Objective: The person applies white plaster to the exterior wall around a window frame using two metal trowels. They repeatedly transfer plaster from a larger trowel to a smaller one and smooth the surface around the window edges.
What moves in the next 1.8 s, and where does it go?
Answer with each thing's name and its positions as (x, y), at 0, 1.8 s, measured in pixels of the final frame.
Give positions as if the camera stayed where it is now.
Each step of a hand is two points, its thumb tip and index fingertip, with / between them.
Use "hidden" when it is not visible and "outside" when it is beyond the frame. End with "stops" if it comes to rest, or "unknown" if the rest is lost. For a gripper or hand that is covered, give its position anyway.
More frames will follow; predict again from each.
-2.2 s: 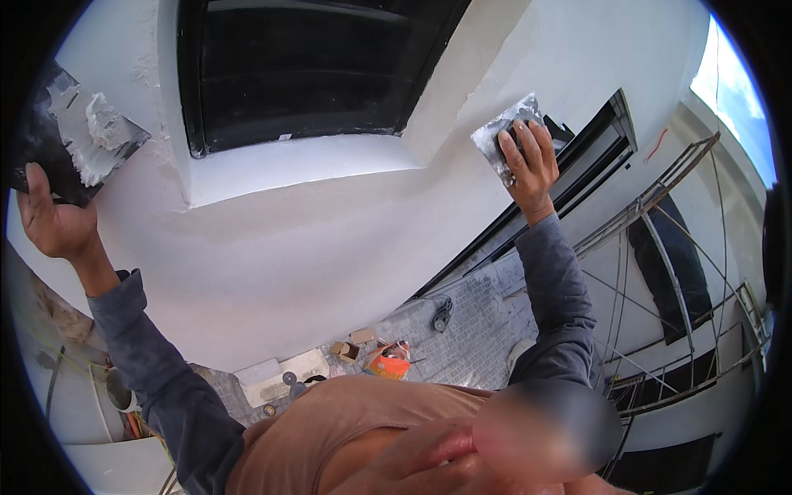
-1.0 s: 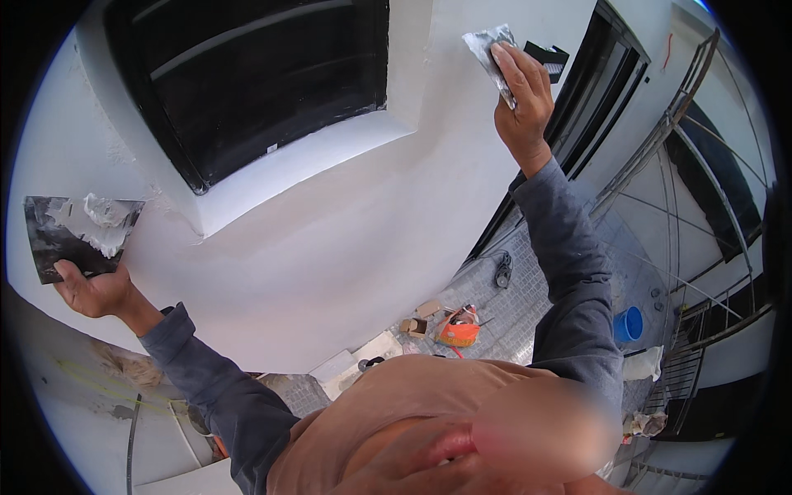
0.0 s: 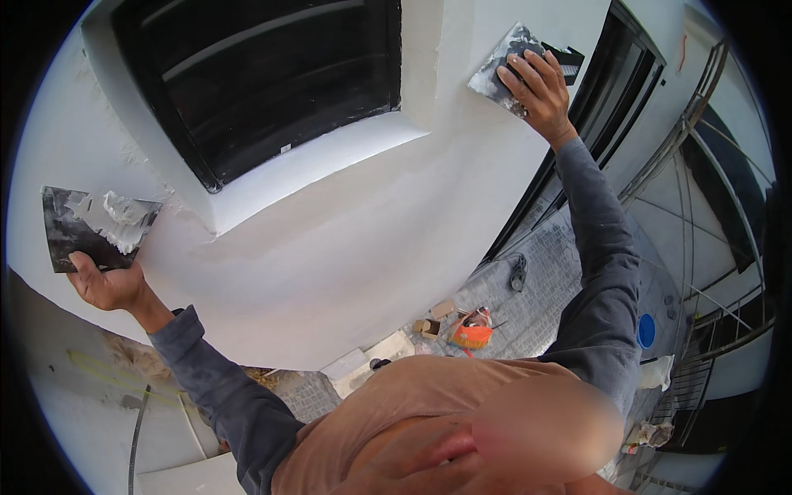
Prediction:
small metal trowel blade: (511, 71) (503, 95)
right hand: (503, 77)/(494, 63) (498, 109)/(495, 91)

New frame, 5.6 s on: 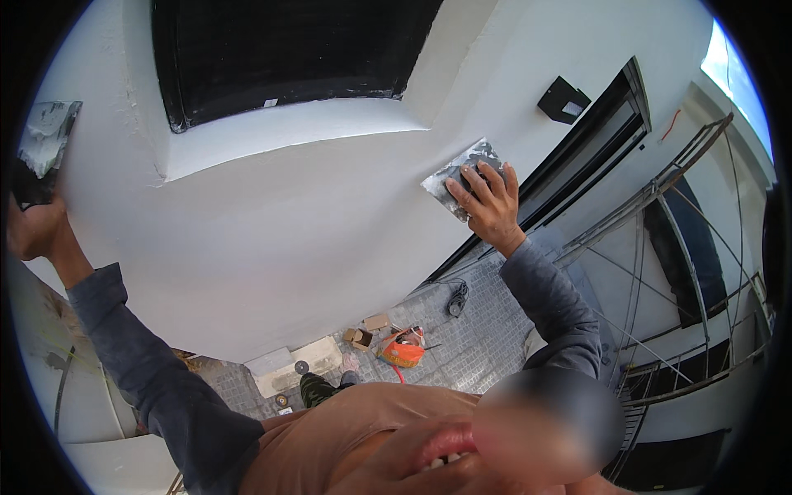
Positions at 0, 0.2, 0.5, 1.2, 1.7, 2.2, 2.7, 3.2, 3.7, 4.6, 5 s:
large metal trowel blade: hidden (41, 152) (41, 156) (40, 158) (41, 157) (42, 158) (43, 158) (43, 168) (52, 180) stops
small metal trowel blade: (464, 179) (542, 92) outside outside outside outside outside outside outside outside (534, 61)
right hand: (467, 187)/(452, 174) (519, 114)/(525, 94) (550, 3)/outside outside outside outside outside outside outside outside (552, 73)/(537, 44)

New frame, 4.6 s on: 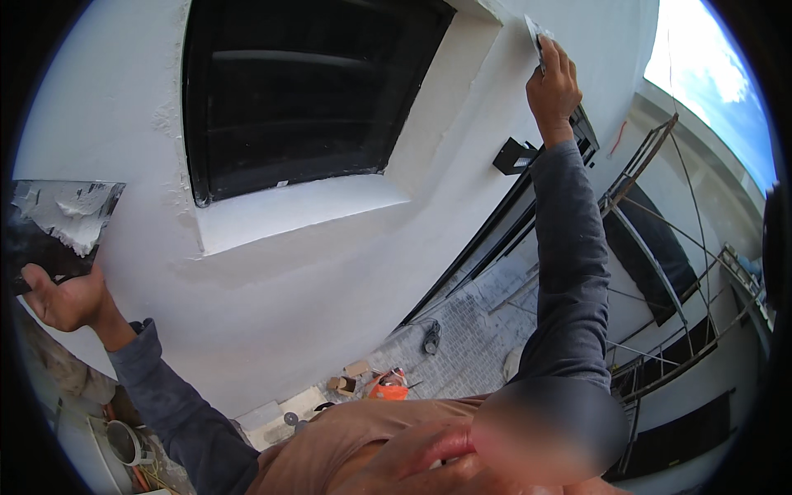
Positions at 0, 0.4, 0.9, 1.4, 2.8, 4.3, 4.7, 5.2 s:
large metal trowel blade: (62, 230) (63, 228) (55, 224) (110, 208) (373, 228) hidden hidden hidden
small metal trowel blade: (541, 40) (490, 133) (509, 77) (540, 169) (460, 238) (480, 104) (486, 72) (466, 83)
left hand: (77, 227)/(31, 255) (82, 225)/(33, 251) (73, 223)/(27, 245) (85, 233)/(81, 196) (341, 193)/(350, 188) unknown
right hand: (541, 66)/(536, 42) (504, 140)/(493, 120) (511, 94)/(502, 70) (526, 180)/(536, 164) (472, 257)/(453, 260) (467, 116)/(466, 106) (489, 82)/(490, 61) (480, 99)/(478, 84)

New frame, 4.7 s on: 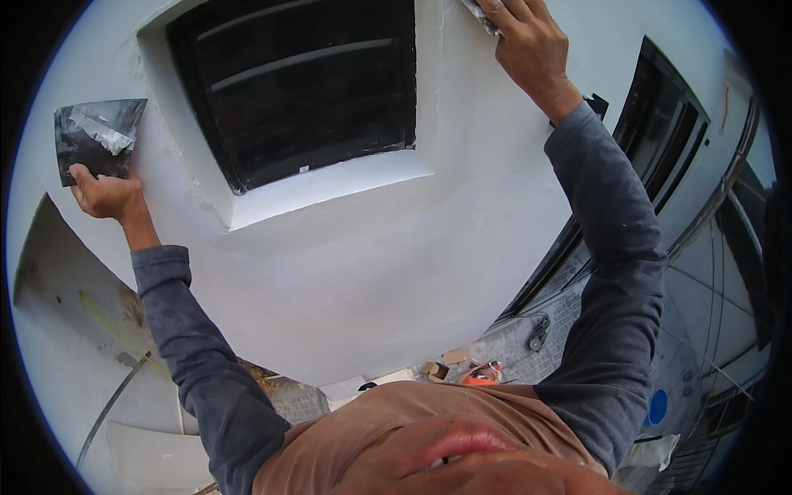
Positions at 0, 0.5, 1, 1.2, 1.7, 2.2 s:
small metal trowel blade: (483, 12) (462, 31) outside (488, 29) (518, 10) outside
left hand: (77, 168)/(84, 158) (81, 166)/(83, 163) (102, 170)/(84, 169) stops
right hand: (496, 24)/outside (494, 45)/(469, 27) outside (499, 41)/(473, 19) (534, 30)/outside outside

